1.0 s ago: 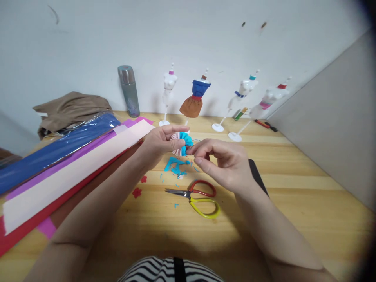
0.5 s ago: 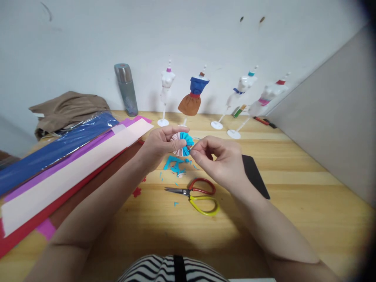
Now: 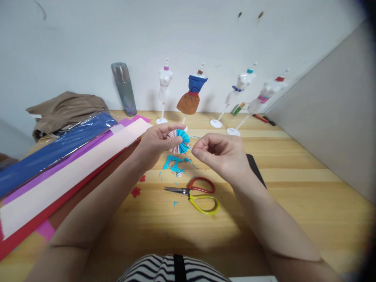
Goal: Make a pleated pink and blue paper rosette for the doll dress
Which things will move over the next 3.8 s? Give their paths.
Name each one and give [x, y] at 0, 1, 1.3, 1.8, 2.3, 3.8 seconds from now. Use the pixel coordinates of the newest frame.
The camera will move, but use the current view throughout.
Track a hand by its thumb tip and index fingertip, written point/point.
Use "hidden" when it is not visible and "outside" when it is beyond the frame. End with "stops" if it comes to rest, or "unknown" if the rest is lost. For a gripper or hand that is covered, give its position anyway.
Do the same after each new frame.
pleated pink and blue paper rosette: [179, 142] [179, 141] [180, 142] [181, 143] [183, 143] [169, 127]
left hand: [186, 139]/[185, 129] [187, 142]/[185, 128] [187, 143]/[186, 129] [189, 144]/[187, 130] [188, 143]/[189, 134] [173, 128]/[171, 123]
right hand: [189, 148]/[199, 156] [186, 150]/[191, 154] [187, 151]/[190, 157] [186, 152]/[191, 158] [185, 152]/[188, 156] [183, 151]/[173, 130]

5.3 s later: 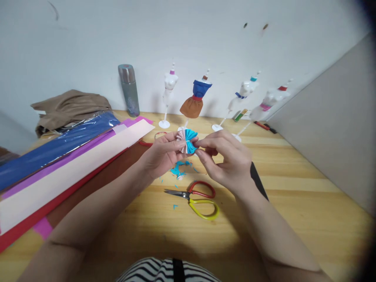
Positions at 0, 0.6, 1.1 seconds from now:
pleated pink and blue paper rosette: [187, 142] [192, 150] [191, 153]
left hand: [189, 142]/[192, 139] [193, 151]/[195, 147] [196, 154]/[195, 148]
right hand: [199, 147]/[197, 152] [207, 145]/[208, 155] [204, 147]/[205, 157]

